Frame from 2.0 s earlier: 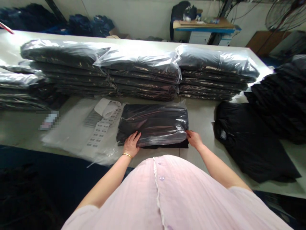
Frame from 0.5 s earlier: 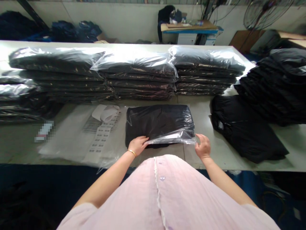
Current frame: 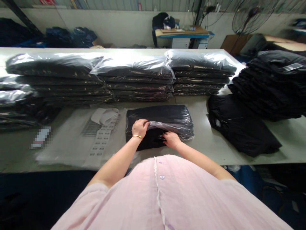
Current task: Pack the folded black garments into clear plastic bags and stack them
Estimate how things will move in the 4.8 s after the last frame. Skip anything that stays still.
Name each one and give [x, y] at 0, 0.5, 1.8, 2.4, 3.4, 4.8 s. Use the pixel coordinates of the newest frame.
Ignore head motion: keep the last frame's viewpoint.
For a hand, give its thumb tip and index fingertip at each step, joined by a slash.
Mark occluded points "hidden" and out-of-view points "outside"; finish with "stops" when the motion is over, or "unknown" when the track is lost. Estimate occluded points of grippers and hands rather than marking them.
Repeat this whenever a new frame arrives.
left hand: [149, 122]/[148, 123] [155, 142]/[156, 134] [159, 132]/[157, 127] [157, 134]/[151, 124] [158, 146]/[159, 142] [152, 129]/[149, 125]
right hand: [164, 141]/[163, 138] [165, 136]/[163, 136] [161, 129]/[161, 119] [164, 128]/[162, 119] [167, 148]/[165, 147] [179, 123]/[180, 121]

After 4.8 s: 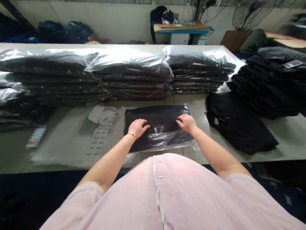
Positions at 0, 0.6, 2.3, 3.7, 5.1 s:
white strip of barcode labels: [101, 132] [101, 132] [103, 130] [104, 126] [105, 127]
left hand: [150, 128]/[147, 124] [153, 139]/[151, 125] [102, 142]/[96, 142] [112, 144]/[111, 136] [103, 142]/[100, 141]
right hand: [177, 122]/[178, 120] [169, 133]/[171, 121] [150, 133]/[149, 126] [111, 142]/[113, 140] [126, 127]/[127, 128]

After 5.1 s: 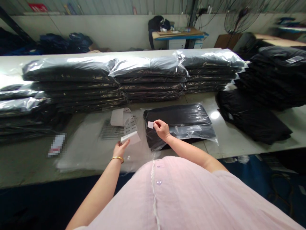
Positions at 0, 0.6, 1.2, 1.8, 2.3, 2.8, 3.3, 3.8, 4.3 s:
small white barcode sticker: [151, 125] [174, 110] [184, 108] [179, 110] [184, 112] [201, 115] [189, 114] [186, 115] [183, 114]
left hand: [130, 141]/[124, 141] [173, 141]/[177, 134] [183, 117]/[180, 119] [178, 114]/[176, 116] [178, 112]/[178, 112] [185, 139]/[188, 130] [183, 137]/[179, 122] [185, 130]/[183, 123] [181, 136]/[183, 122]
right hand: [154, 124]/[153, 125] [178, 110]/[178, 112] [189, 111]/[187, 111] [186, 115]/[183, 113] [190, 113]/[190, 115] [204, 117]/[203, 118] [191, 114]/[192, 116] [190, 116]/[190, 117] [187, 114]/[187, 116]

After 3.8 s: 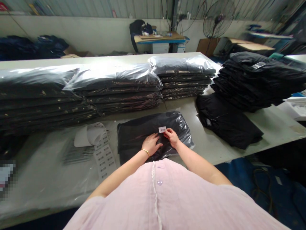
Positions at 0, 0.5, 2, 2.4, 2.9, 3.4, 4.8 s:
small white barcode sticker: [162, 129] [159, 128] [156, 132] stops
left hand: [162, 145]/[160, 137] [159, 152]/[160, 135] [159, 153]/[161, 136] [160, 153]/[159, 139] [159, 151]/[156, 135] [151, 153]/[147, 138] [175, 130]/[170, 126]
right hand: [165, 130]/[166, 131] [161, 129]/[162, 130] [158, 131]/[158, 135] [156, 138]/[154, 133] [158, 144]/[155, 136] [179, 136]/[181, 128] [178, 138]/[175, 131]

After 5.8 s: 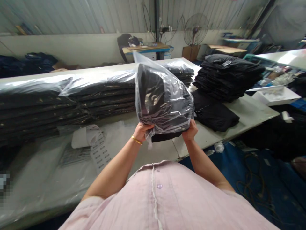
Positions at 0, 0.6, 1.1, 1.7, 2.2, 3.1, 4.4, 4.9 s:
folded black garment in clear plastic bag: [164, 101] [166, 131] [167, 129] [165, 123] [164, 124] [161, 124] [165, 125] [165, 124]
left hand: [155, 127]/[155, 120] [139, 147]/[138, 144] [145, 148]/[148, 140] [157, 144]/[159, 139] [166, 148]/[169, 141] [162, 142]/[164, 144] [167, 140]/[163, 140] [170, 142]/[167, 140]
right hand: [183, 126]/[182, 118] [178, 146]/[180, 141] [180, 144]/[182, 135] [178, 137]/[176, 131] [175, 137]/[173, 137] [175, 142]/[172, 138] [205, 133]/[205, 132] [184, 138]/[182, 133]

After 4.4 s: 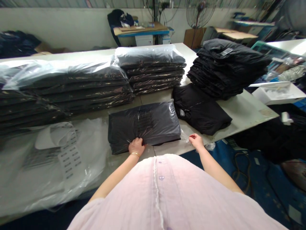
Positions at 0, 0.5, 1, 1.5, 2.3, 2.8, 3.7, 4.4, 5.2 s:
left hand: [145, 144]/[142, 144] [147, 147]/[145, 144] [154, 143]/[154, 137] [153, 138]/[154, 136] [151, 139]/[153, 140] [150, 141]/[153, 140] [150, 141]/[151, 142] [150, 138]/[150, 140] [152, 134]/[150, 139]
right hand: [189, 137]/[190, 136] [164, 143]/[162, 137] [163, 137]/[163, 134] [163, 143]/[163, 144] [163, 138]/[164, 134] [182, 135]/[181, 135] [184, 134]/[184, 134] [186, 126]/[184, 129] [182, 125]/[181, 126]

